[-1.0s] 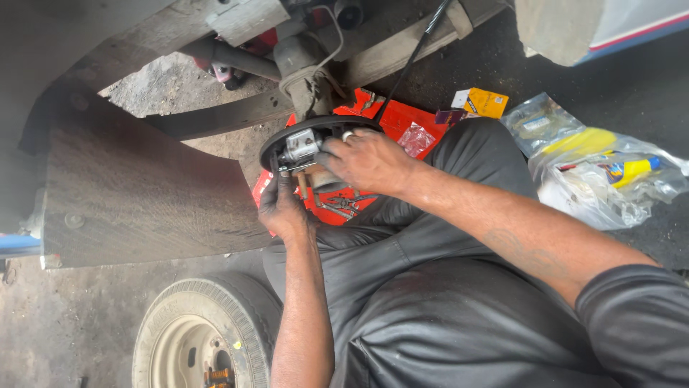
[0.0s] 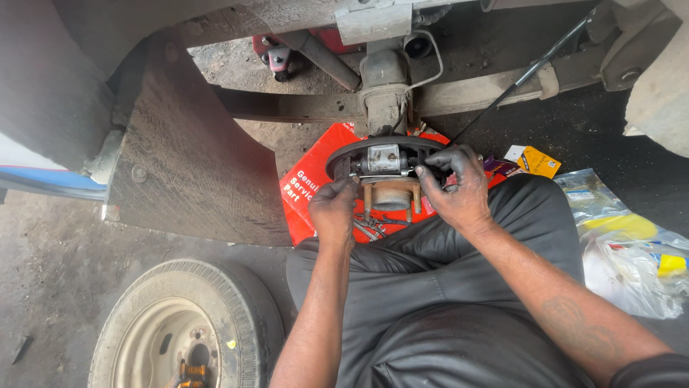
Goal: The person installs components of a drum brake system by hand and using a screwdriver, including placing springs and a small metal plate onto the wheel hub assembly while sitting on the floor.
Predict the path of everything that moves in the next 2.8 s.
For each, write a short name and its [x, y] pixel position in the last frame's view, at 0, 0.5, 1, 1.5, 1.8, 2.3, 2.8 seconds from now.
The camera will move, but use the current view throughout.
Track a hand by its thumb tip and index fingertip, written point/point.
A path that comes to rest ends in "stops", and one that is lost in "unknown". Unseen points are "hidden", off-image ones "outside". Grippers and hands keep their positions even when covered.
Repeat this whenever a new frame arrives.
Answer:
left hand: [354, 179]/[355, 181] [357, 180]/[357, 183] [356, 177]/[352, 187] [360, 189]/[352, 187] [377, 194]/[368, 175] [383, 207]/[369, 183] [313, 265]/[307, 257]
right hand: [421, 171]/[433, 162] [420, 184]/[416, 172] [436, 190]/[428, 178] [429, 209]/[422, 174] [422, 214]/[409, 169] [423, 226]/[414, 176] [471, 206]/[478, 204]

